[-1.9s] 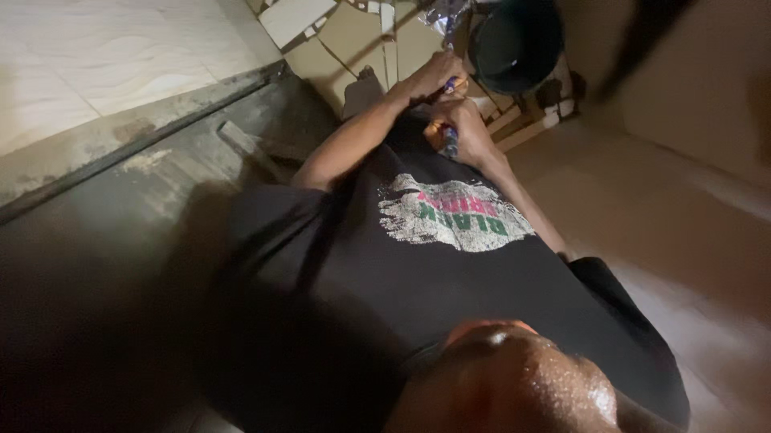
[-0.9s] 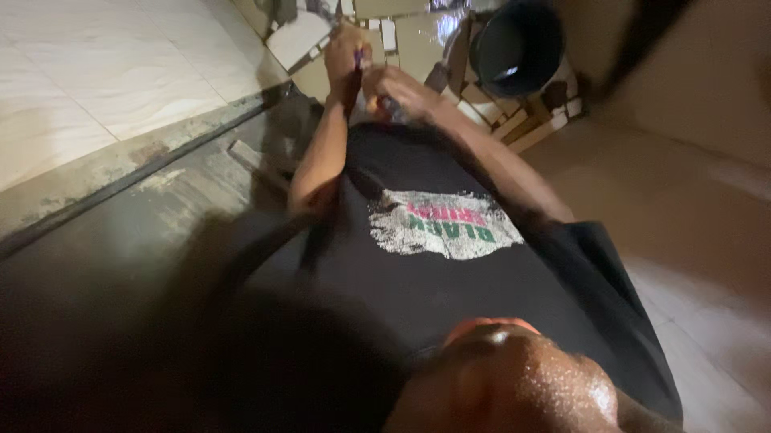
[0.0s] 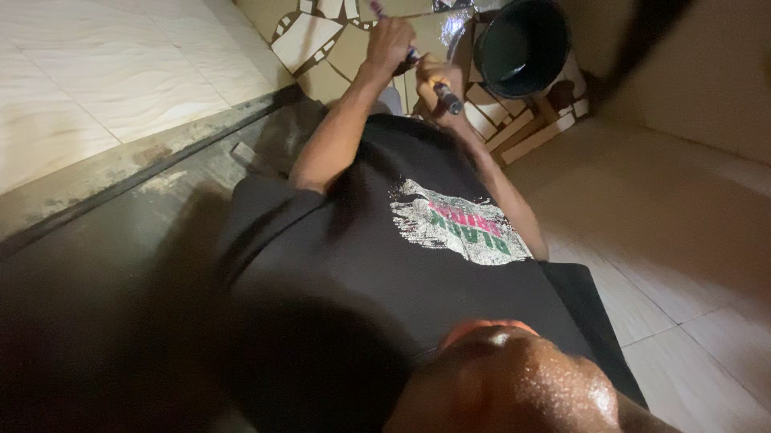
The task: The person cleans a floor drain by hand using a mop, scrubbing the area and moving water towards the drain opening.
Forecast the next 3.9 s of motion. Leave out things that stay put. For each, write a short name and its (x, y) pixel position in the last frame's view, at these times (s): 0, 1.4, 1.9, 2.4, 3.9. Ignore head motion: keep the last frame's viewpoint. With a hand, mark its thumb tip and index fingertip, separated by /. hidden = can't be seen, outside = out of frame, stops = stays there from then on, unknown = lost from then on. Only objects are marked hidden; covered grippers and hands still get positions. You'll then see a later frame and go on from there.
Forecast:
mop with blue floral handle: (407, 51) (443, 88) (464, 121) (387, 107) (443, 110)
left hand: (412, 33)/(409, 35) (455, 83)/(447, 88) (467, 114)/(460, 116) (401, 98)/(392, 107) (450, 120)/(447, 120)
right hand: (417, 86)/(432, 91) (441, 133)/(439, 129) (468, 143)/(485, 154) (412, 140)/(430, 141) (475, 140)/(475, 150)

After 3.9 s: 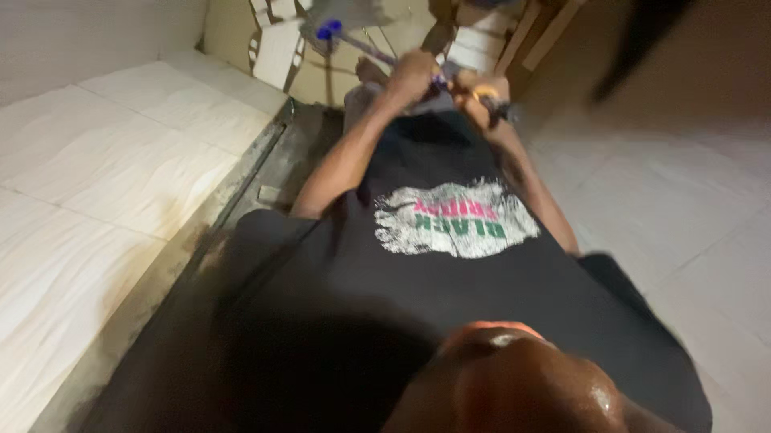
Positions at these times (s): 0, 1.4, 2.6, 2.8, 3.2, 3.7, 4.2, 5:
mop with blue floral handle: (422, 72) (631, 77) (608, 39) (575, 34) (595, 39) (609, 29) (597, 24) outside
left hand: (437, 72)/(436, 74) (599, 94)/(593, 80) (572, 39)/(573, 28) (533, 46)/(551, 24) (550, 52)/(573, 29) (564, 51)/(591, 11) (550, 43)/(577, 14) (534, 2)/(547, 5)
right hand: (461, 98)/(467, 106) outside (677, 137)/(689, 162) (616, 100)/(628, 123) (669, 85)/(654, 94) (665, 66)/(643, 78) (602, 67)/(598, 93) (538, 35)/outside

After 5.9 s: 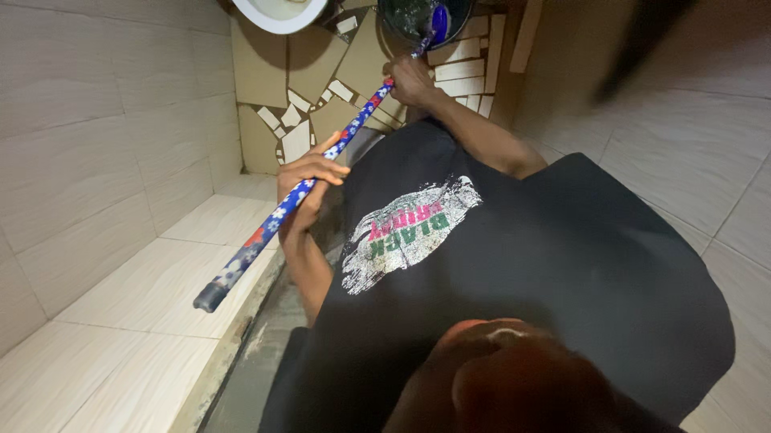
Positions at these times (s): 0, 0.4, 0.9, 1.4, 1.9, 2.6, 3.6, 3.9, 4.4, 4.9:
mop with blue floral handle: (371, 105) (350, 123) (336, 146) (345, 132) (346, 135) (345, 139) (344, 144) (342, 148) (338, 145) (298, 153)
left hand: (329, 176)/(336, 183) (279, 210)/(280, 212) (342, 129)/(350, 123) (331, 146)/(340, 147) (334, 147)/(343, 147) (336, 148)/(344, 150) (336, 152)/(343, 153) (335, 153)/(341, 154) (328, 156)/(335, 156) (285, 165)/(290, 149)
right hand: (390, 84)/(390, 76) (381, 91)/(379, 80) (374, 106)/(368, 96) (376, 96)/(373, 90) (377, 99)/(374, 88) (376, 101)/(375, 88) (377, 101)/(375, 89) (378, 105)/(375, 91) (369, 103)/(368, 92) (330, 119)/(331, 107)

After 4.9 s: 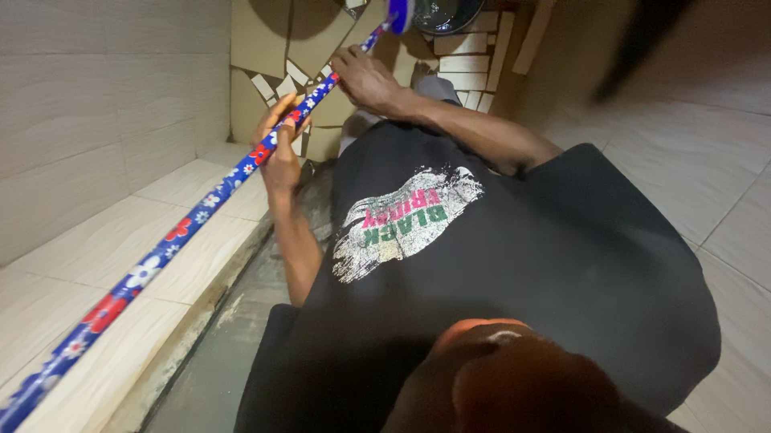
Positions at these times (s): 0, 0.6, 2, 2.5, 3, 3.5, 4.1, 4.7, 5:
mop with blue floral handle: (301, 111) (302, 94) (347, 112) (379, 99) (386, 98) (346, 98) (386, 94) (349, 101) (387, 102)
left hand: (288, 117)/(295, 101) (320, 81)/(325, 80) (357, 106)/(356, 106) (408, 86)/(405, 80) (402, 100)/(398, 97) (374, 99)/(359, 86) (408, 93)/(401, 93) (372, 95)/(369, 93) (404, 103)/(402, 98)
right hand: (337, 81)/(339, 68) (346, 89)/(321, 46) (378, 139)/(407, 136) (388, 139)/(413, 144) (398, 134)/(424, 140) (370, 126)/(394, 127) (402, 126)/(426, 132) (368, 134)/(391, 135) (395, 135)/(417, 143)

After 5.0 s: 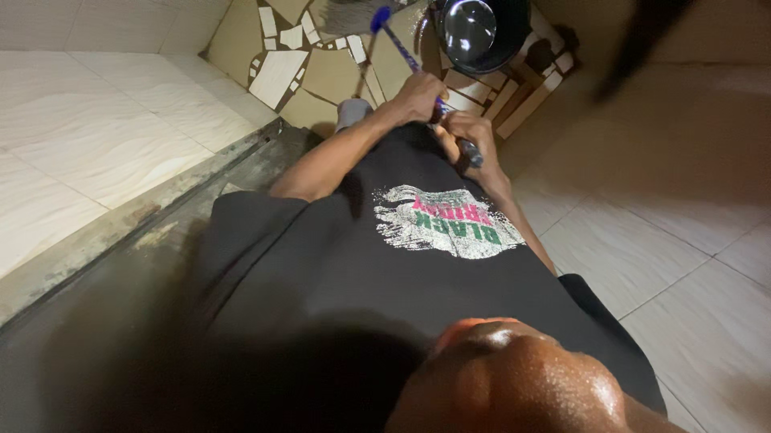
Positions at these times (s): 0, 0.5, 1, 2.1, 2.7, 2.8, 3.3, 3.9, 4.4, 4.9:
mop with blue floral handle: (432, 96) (387, 71) (416, 87) (396, 69) (398, 61) (387, 63) (348, 103) (391, 66) (442, 77) (419, 81)
left hand: (436, 107)/(436, 101) (398, 71)/(390, 67) (435, 101)/(417, 98) (405, 74)/(403, 72) (396, 65)/(397, 59) (394, 60)/(395, 58) (361, 105)/(355, 97) (401, 49)/(403, 58) (460, 88)/(446, 91) (419, 86)/(414, 89)
right hand: (440, 128)/(453, 145) (392, 117)/(393, 113) (420, 117)/(426, 128) (405, 104)/(406, 104) (411, 92)/(410, 100) (404, 93)/(407, 104) (381, 116)/(388, 125) (416, 80)/(417, 90) (449, 105)/(447, 115) (447, 109)/(439, 109)

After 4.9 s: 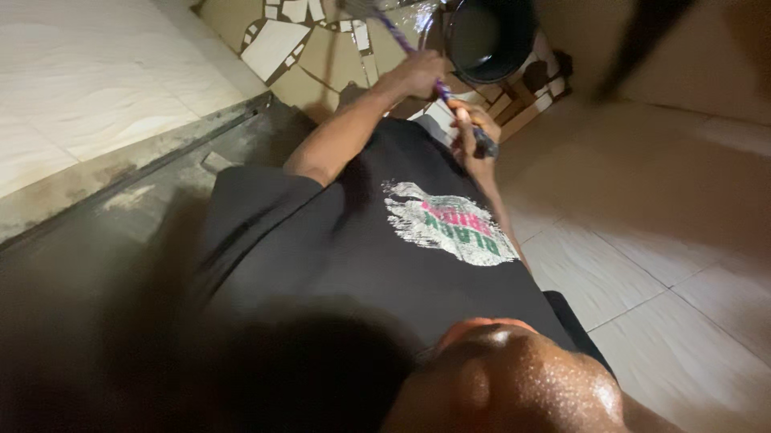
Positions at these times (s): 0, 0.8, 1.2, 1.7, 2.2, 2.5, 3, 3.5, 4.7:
mop with blue floral handle: (435, 82) (336, 94) (382, 104) (340, 90) (402, 114) (394, 113) (452, 111) (457, 101) (434, 87)
left hand: (430, 86)/(425, 88) (347, 83)/(345, 85) (390, 110)/(385, 109) (347, 74)/(344, 73) (405, 114)/(398, 116) (399, 105)/(394, 107) (464, 118)/(448, 119) (458, 103)/(456, 103) (436, 94)/(428, 96)
right hand: (462, 114)/(453, 114) (358, 111)/(355, 109) (412, 121)/(408, 126) (361, 103)/(365, 109) (428, 128)/(428, 135) (421, 132)/(433, 143) (462, 143)/(477, 160) (470, 130)/(480, 148) (449, 121)/(458, 137)

